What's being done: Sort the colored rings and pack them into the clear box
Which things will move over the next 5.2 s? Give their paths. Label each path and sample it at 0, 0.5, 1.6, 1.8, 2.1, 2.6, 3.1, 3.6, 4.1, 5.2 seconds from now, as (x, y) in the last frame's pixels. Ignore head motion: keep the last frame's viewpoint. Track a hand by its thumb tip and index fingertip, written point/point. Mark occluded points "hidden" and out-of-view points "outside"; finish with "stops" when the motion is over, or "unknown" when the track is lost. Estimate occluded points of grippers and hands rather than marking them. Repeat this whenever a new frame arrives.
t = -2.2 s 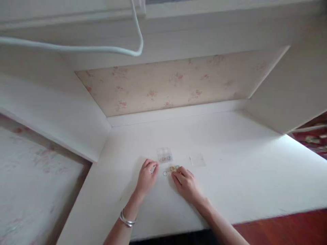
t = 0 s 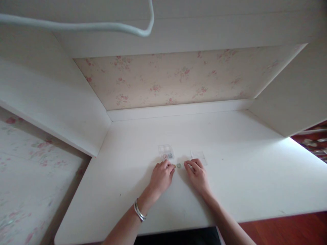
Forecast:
yellow ring: hidden hidden (176, 167) (175, 165) (168, 153) hidden hidden hidden hidden hidden
left hand: (175, 170)/(177, 168) (174, 166)/(177, 165) (161, 163)/(164, 163) (162, 165)/(165, 165) (161, 166)/(165, 166) (161, 167)/(165, 166) (171, 171)/(173, 170) (175, 172)/(177, 174) (174, 168)/(174, 171) (160, 161)/(161, 162)
right hand: (187, 164)/(185, 164) (188, 165)/(184, 164) (179, 172)/(174, 170) (179, 167)/(175, 167) (170, 153)/(167, 154) (171, 149)/(169, 149) (186, 163)/(183, 163) (187, 164)/(183, 165) (187, 164)/(183, 165) (179, 171)/(176, 172)

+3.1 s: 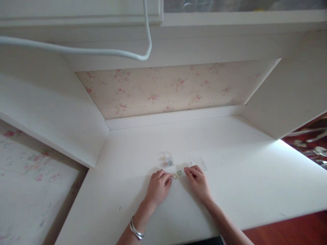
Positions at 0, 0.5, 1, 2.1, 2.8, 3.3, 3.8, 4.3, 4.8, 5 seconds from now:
left hand: (172, 179)/(174, 177) (176, 180)/(178, 181) (174, 175)/(175, 178) (161, 168)/(161, 169) (161, 175)/(165, 177) (161, 176)/(164, 178) (171, 179)/(172, 180) (175, 180)/(175, 181) (175, 178)/(176, 181) (171, 171)/(172, 172)
right hand: (186, 169)/(183, 170) (187, 170)/(184, 171) (188, 170)/(184, 171) (179, 178)/(177, 179) (170, 160)/(168, 161) (169, 152)/(168, 153) (183, 172)/(180, 172) (183, 175)/(179, 174) stops

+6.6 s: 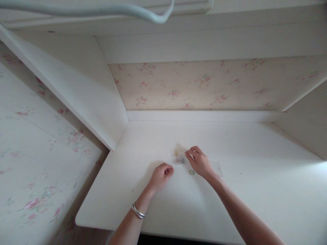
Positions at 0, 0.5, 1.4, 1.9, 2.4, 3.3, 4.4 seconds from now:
left hand: (172, 170)/(174, 171) (173, 171)/(175, 173) (193, 175)/(194, 177) (188, 158)/(189, 160) (176, 155)/(178, 156) (173, 163)/(175, 164) (173, 165)/(176, 161)
right hand: (188, 153)/(185, 154) (191, 154)/(188, 155) (202, 173)/(198, 173) (200, 174)/(196, 174) (196, 176)/(192, 175) (193, 157)/(190, 159) (209, 172)/(212, 165)

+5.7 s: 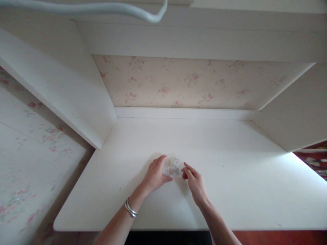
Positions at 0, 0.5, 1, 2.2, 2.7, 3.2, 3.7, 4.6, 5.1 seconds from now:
clear compartment box: (171, 166) (171, 167) (170, 168) (170, 168) (171, 168) (212, 149) (224, 145) stops
clear plastic lid: (177, 167) (173, 166) (171, 166) (171, 166) (171, 167) (212, 147) (224, 144) stops
left hand: (171, 179)/(167, 157) (173, 180)/(169, 159) (172, 179)/(168, 159) (172, 180)/(168, 159) (168, 178)/(169, 159) (169, 172)/(170, 164) (167, 169)/(169, 168) stops
right hand: (186, 168)/(183, 163) (181, 169)/(179, 167) (180, 170)/(178, 166) (178, 171)/(179, 165) (172, 174)/(175, 161) (208, 150)/(214, 145) (221, 147)/(230, 143) (177, 169)/(173, 170) (177, 169)/(173, 170)

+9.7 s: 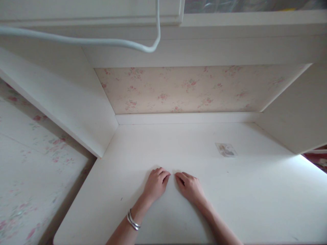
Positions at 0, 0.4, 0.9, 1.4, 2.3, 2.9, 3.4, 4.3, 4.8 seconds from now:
clear compartment box: (226, 150) (226, 150) (226, 150) (226, 150) (226, 150) (226, 150) (223, 150) (170, 173) (174, 173)
clear plastic lid: (226, 149) (226, 149) (226, 149) (226, 149) (226, 149) (226, 149) (223, 149) (170, 171) (174, 171)
left hand: (168, 176)/(171, 176) (169, 176)/(172, 176) (168, 176)/(171, 176) (169, 176)/(171, 176) (168, 176)/(171, 176) (168, 176)/(171, 177) (168, 176)/(171, 177) (175, 182)/(166, 163) (182, 184)/(172, 164)
right hand: (178, 177)/(175, 177) (178, 177)/(175, 177) (179, 177)/(175, 177) (178, 177)/(175, 177) (178, 177)/(175, 177) (198, 163)/(196, 161) (222, 151)/(228, 146) (173, 179)/(170, 169) (181, 175)/(176, 166)

